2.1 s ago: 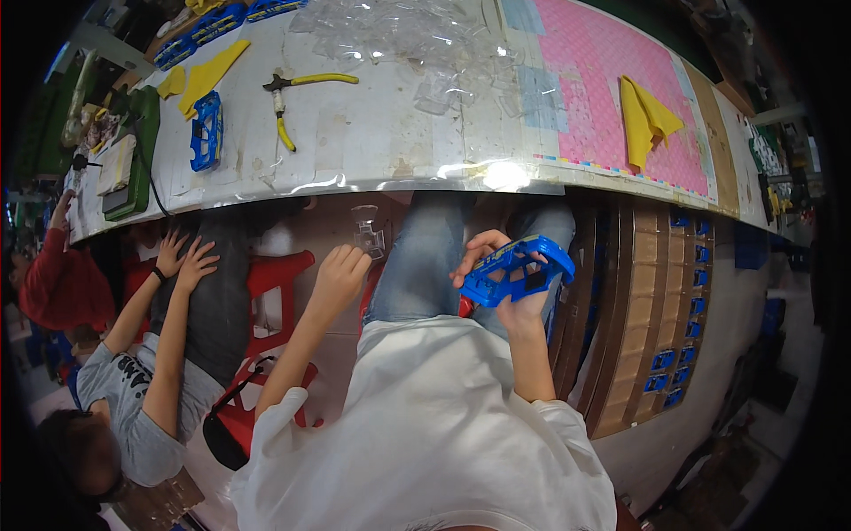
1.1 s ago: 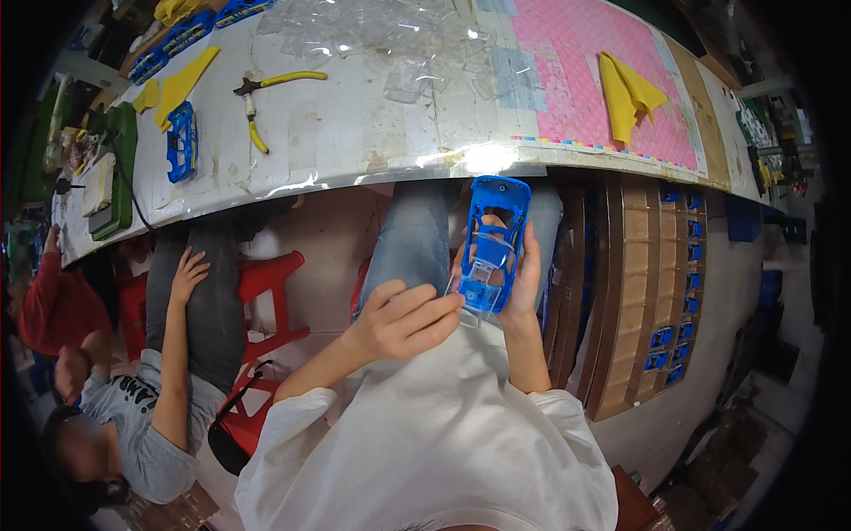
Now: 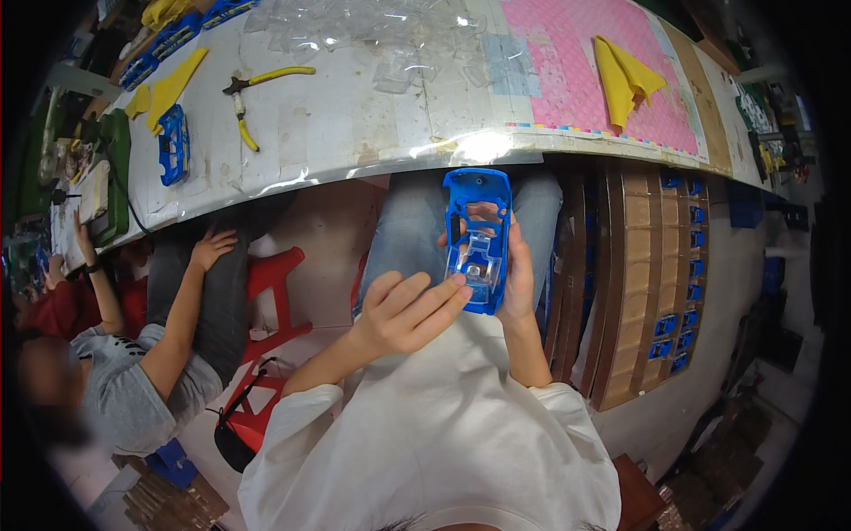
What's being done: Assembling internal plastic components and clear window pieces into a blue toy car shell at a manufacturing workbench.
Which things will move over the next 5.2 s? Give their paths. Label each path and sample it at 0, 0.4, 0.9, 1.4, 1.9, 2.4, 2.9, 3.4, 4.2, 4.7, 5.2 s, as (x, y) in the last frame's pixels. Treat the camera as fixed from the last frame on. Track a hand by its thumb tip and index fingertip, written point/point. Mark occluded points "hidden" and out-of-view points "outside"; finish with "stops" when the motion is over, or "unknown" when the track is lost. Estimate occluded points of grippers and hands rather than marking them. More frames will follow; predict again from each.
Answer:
blue toy car shell: (477, 240) (462, 244) (454, 246) (463, 246) (464, 245) (456, 236) (455, 233) (222, 149) (170, 157) stops
clear plastic window piece: (477, 265) (465, 262) (460, 251) (464, 249) (464, 245) (463, 239) (461, 233) hidden hidden hidden hidden
left hand: (451, 296)/(462, 290) (459, 289)/(459, 262) (453, 222)/(441, 203) (460, 226)/(449, 209) (464, 221)/(448, 196) (454, 212)/(439, 201) (458, 213)/(434, 188) (243, 143)/(207, 146) (215, 103)/(202, 99) (309, 54)/(301, 64) (259, 49)/(260, 60)
right hand: (520, 222)/(473, 206) (508, 229)/(464, 210) (468, 245)/(462, 219) (473, 230)/(473, 229) (476, 225)/(477, 228) (468, 244)/(464, 225) (469, 244)/(460, 221) (409, 258)/(411, 210) (449, 230)/(442, 216) (497, 236)/(493, 222) (662, 306)/(665, 304)

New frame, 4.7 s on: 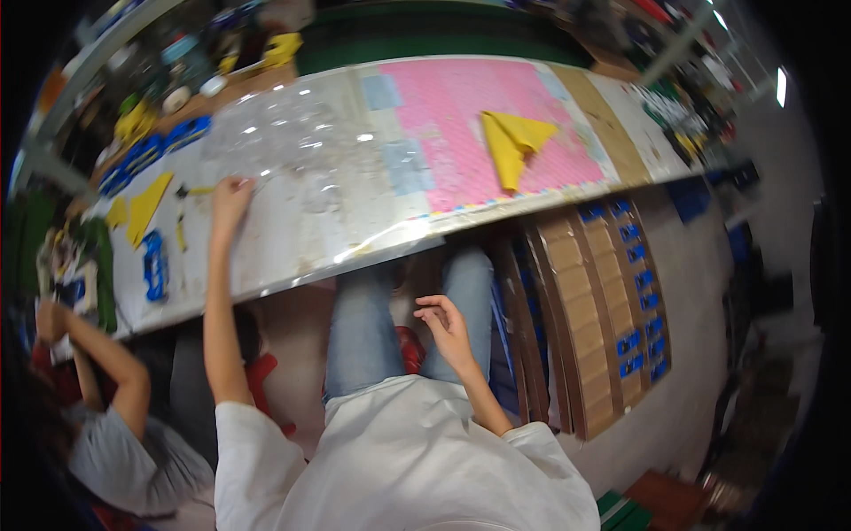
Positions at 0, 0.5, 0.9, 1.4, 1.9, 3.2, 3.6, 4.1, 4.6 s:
blue toy car shell: (628, 344) (628, 344) (633, 346) (651, 349) (534, 290) (390, 315) (394, 316) (390, 319) (382, 325)
clear plastic window piece: hidden hidden hidden (288, 259) (332, 297) (402, 336) (403, 332) (402, 327) (394, 332)
left hand: (256, 177)/(250, 186) (216, 172)/(218, 182) (236, 200)/(235, 190) (277, 263)/(274, 246) (334, 332)/(337, 322) (398, 373)/(407, 368) (391, 365)/(401, 360) (424, 371)/(406, 338) (377, 306)/(354, 277)
right hand: (429, 312)/(424, 302) (619, 328)/(622, 326) (627, 334)/(637, 339) (651, 331)/(660, 347) (561, 286)/(542, 272) (429, 335)/(413, 280) (433, 337)/(418, 284) (432, 341)/(409, 289) (427, 344)/(402, 292)

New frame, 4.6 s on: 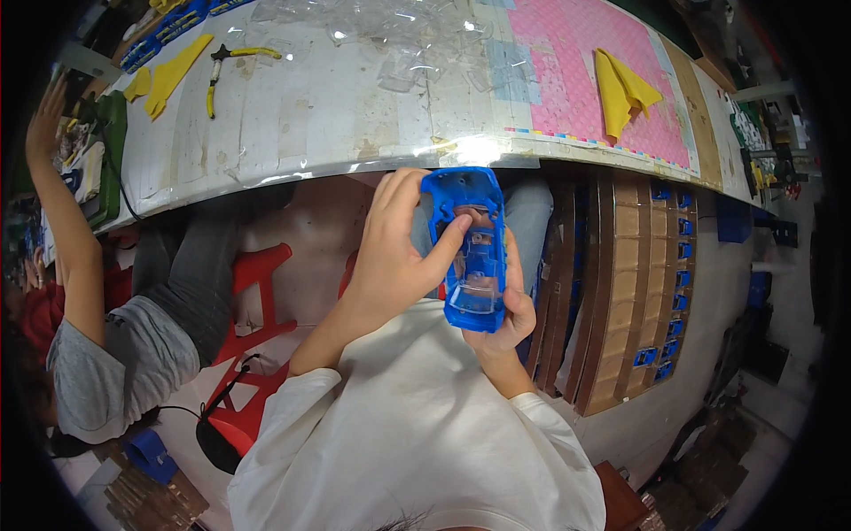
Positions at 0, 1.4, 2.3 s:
blue toy car shell: (469, 248) (464, 237) (454, 222)
clear plastic window piece: (475, 259) (467, 241) (461, 227)
left hand: (461, 222)/(440, 179) (461, 216)/(448, 195) (449, 200)/(438, 180)
right hand: (516, 284)/(486, 211) (479, 220)/(476, 217) (467, 240)/(460, 227)

